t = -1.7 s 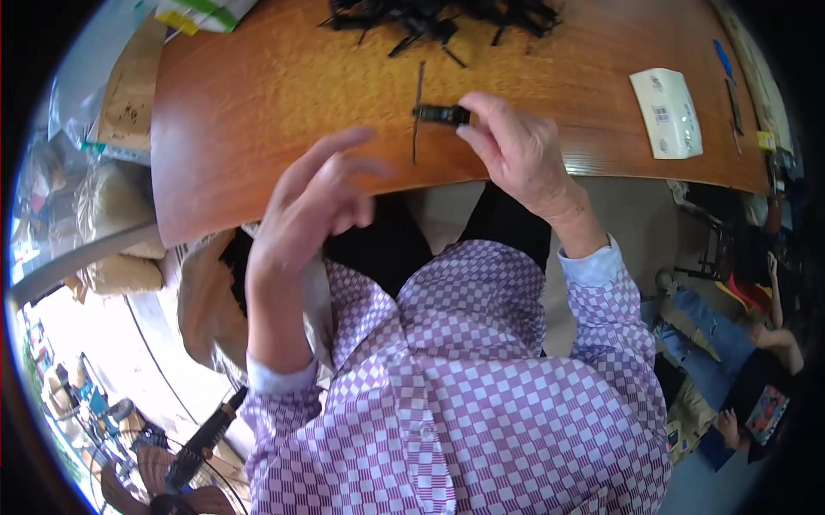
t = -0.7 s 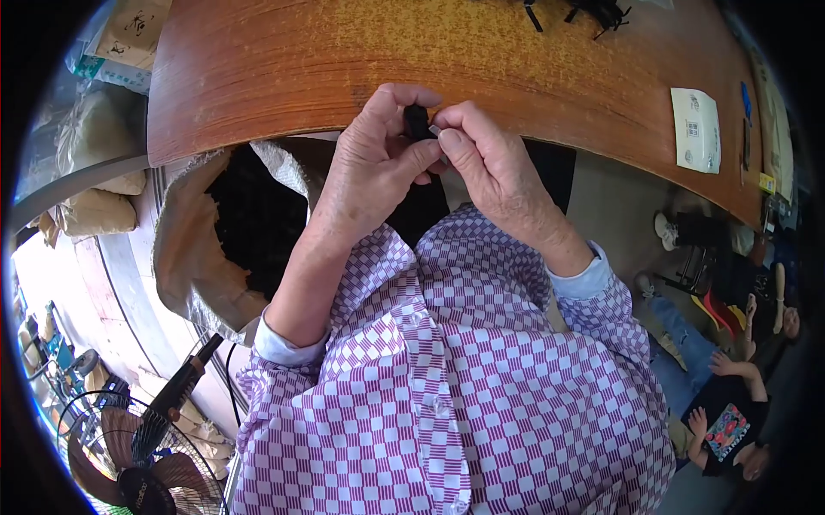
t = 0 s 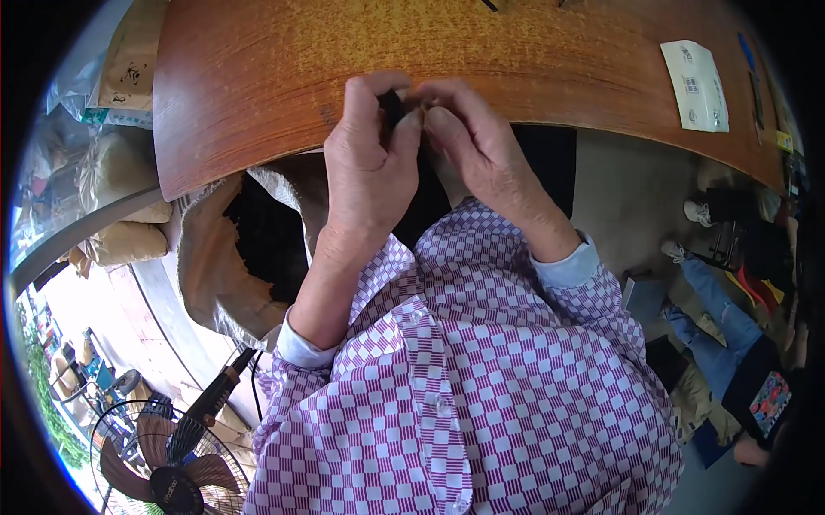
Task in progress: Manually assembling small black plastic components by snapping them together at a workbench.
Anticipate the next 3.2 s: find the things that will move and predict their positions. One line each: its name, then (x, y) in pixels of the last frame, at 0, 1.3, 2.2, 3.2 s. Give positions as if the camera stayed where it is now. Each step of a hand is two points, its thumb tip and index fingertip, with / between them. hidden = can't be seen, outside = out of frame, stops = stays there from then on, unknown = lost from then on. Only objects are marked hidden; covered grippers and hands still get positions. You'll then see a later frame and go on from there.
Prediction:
black plastic component: hidden hidden outside (382, 99)
small metal blade tool: hidden (383, 116) (494, 11) (392, 104)
left hand: (406, 119)/(398, 87) (384, 130)/(374, 84) (252, 175)/(237, 147) (391, 120)/(378, 80)
right hand: (426, 115)/(415, 106) (390, 110)/(370, 107) (484, 19)/(498, 20) (396, 101)/(385, 88)

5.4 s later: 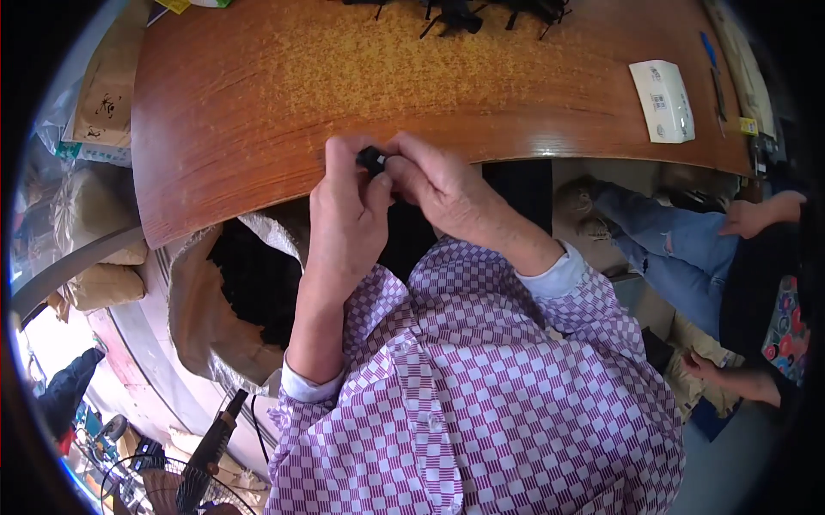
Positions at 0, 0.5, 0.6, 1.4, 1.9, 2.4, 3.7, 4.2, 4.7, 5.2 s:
black plastic component: (455, 18) (455, 18) (460, 17) (444, 173) (375, 172) (354, 174) (448, 173) (363, 168) (344, 176) hidden
small metal blade tool: (383, 160) (474, 20) (473, 20) (433, 95) (398, 169) (371, 162) (458, 138) (378, 168) hidden hidden
left hand: (385, 170)/(373, 143) (228, 266)/(221, 248) (225, 257)/(216, 237) (388, 144)/(430, 131) (405, 176)/(388, 149) (377, 173)/(364, 146) (424, 186)/(429, 133) (372, 183)/(362, 136) (353, 184)/(347, 140) (236, 262)/(227, 234)
right hand: (387, 163)/(384, 164) (458, 39)/(479, 17) (463, 38)/(481, 18) (439, 167)/(423, 142) (408, 173)/(405, 167) (376, 169)/(377, 169) (433, 173)/(411, 148) (388, 167)/(365, 158) (358, 166)/(333, 157) (516, 92)/(513, 79)

